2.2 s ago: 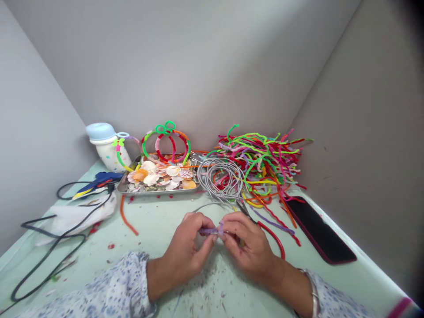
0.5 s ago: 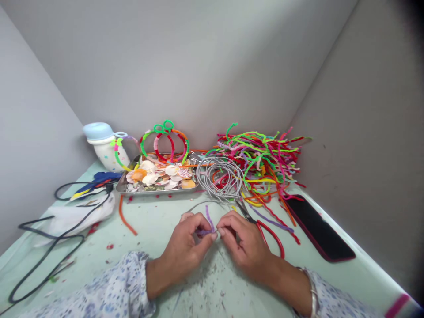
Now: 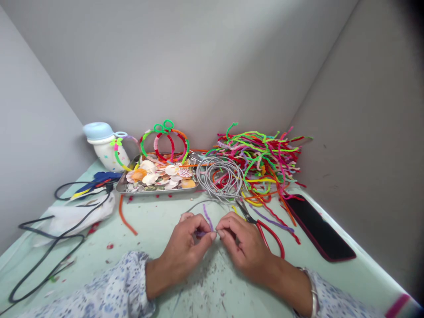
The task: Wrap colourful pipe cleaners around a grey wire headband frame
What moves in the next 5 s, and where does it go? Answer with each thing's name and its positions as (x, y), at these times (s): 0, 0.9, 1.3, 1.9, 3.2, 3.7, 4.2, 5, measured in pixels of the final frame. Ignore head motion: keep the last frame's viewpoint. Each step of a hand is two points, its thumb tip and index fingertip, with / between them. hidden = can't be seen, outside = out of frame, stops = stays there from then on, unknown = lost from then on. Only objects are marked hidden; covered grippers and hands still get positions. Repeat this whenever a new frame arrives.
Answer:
wire headband wrapped with purple pipe cleaner: (213, 231) (213, 230) (214, 228) (217, 224) (219, 216) (215, 225) (211, 224) (212, 221)
left hand: (213, 232)/(210, 238) (211, 231)/(209, 239) (210, 229)/(211, 234) (211, 227)/(213, 229) (199, 214)/(206, 208) (211, 228)/(212, 228) (210, 226)/(208, 229) (208, 224)/(210, 222)
right hand: (223, 232)/(218, 235) (224, 233)/(219, 236) (224, 228)/(219, 233) (223, 224)/(220, 223) (232, 212)/(233, 225) (222, 219)/(220, 232) (221, 224)/(217, 228) (224, 222)/(220, 221)

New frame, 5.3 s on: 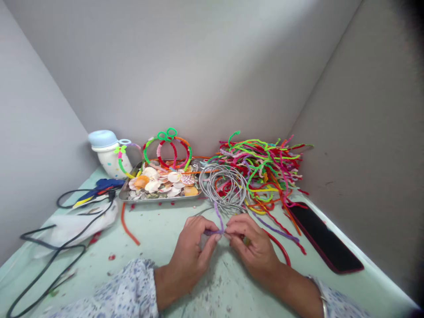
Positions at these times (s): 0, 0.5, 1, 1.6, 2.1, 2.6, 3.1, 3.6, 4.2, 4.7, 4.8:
left hand: (216, 234)/(217, 234) (217, 236)/(219, 237) (217, 238)/(218, 240) (216, 239)/(219, 241) (216, 239)/(220, 240) (217, 240)/(221, 241) stops
right hand: (233, 234)/(226, 233) (233, 237)/(224, 236) (232, 239)/(223, 239) (232, 239)/(222, 237) (231, 239)/(222, 235) (229, 238)/(222, 238) (229, 239)/(223, 237) (230, 240)/(223, 241) (228, 237)/(227, 245) stops

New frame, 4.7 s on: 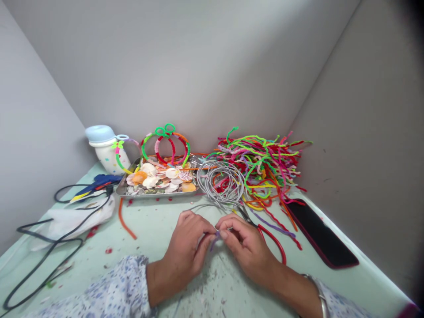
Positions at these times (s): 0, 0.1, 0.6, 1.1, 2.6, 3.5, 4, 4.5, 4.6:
left hand: (213, 236)/(217, 237) (212, 236)/(218, 237) (212, 239)/(219, 239) (214, 236)/(218, 238) (210, 227)/(214, 234) (214, 230)/(218, 234) stops
right hand: (222, 231)/(221, 238) (222, 231)/(220, 239) (223, 232)/(220, 241) (223, 230)/(223, 241) (229, 228)/(221, 223) (225, 232)/(221, 230) stops

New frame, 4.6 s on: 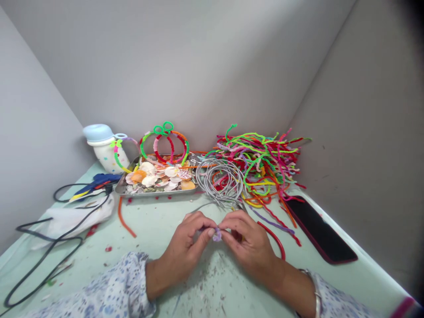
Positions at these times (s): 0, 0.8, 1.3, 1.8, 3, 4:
left hand: (214, 229)/(219, 233) (214, 233)/(216, 235) (214, 233)/(213, 235) (213, 232)/(211, 237) stops
right hand: (223, 230)/(218, 229) (223, 231)/(218, 231) (224, 234)/(216, 231) (223, 235)/(215, 229) (218, 242)/(214, 231) (222, 233)/(216, 234)

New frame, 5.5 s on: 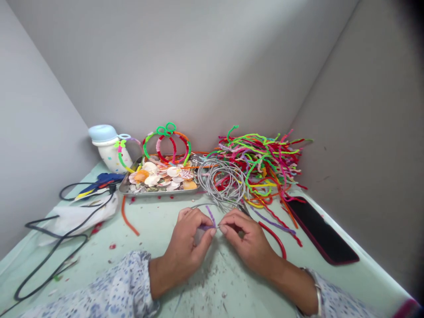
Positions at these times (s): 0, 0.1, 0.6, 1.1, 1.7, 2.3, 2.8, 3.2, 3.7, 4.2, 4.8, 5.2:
left hand: (213, 229)/(213, 231) (212, 230)/(214, 224) (212, 228)/(216, 228) (212, 228)/(217, 227) (212, 228)/(218, 225) (213, 227)/(218, 223) (214, 228)/(219, 223) (215, 227)/(217, 226) (214, 227)/(215, 226) (215, 227)/(215, 231) (213, 225)/(217, 231) (214, 224)/(215, 235)

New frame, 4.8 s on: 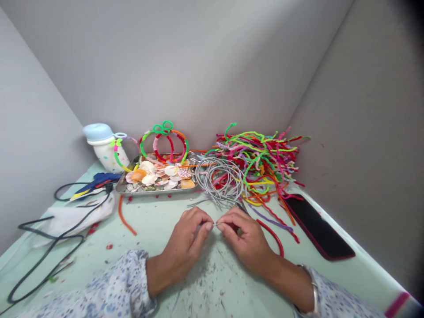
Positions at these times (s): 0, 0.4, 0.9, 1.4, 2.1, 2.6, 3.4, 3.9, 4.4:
right hand: (221, 225)/(217, 229) (221, 225)/(217, 229) (221, 225)/(216, 229) (221, 226)/(217, 229) (221, 226)/(219, 232) (220, 224)/(222, 233) (223, 224)/(218, 221) (226, 223)/(220, 220) (226, 227)/(219, 224)

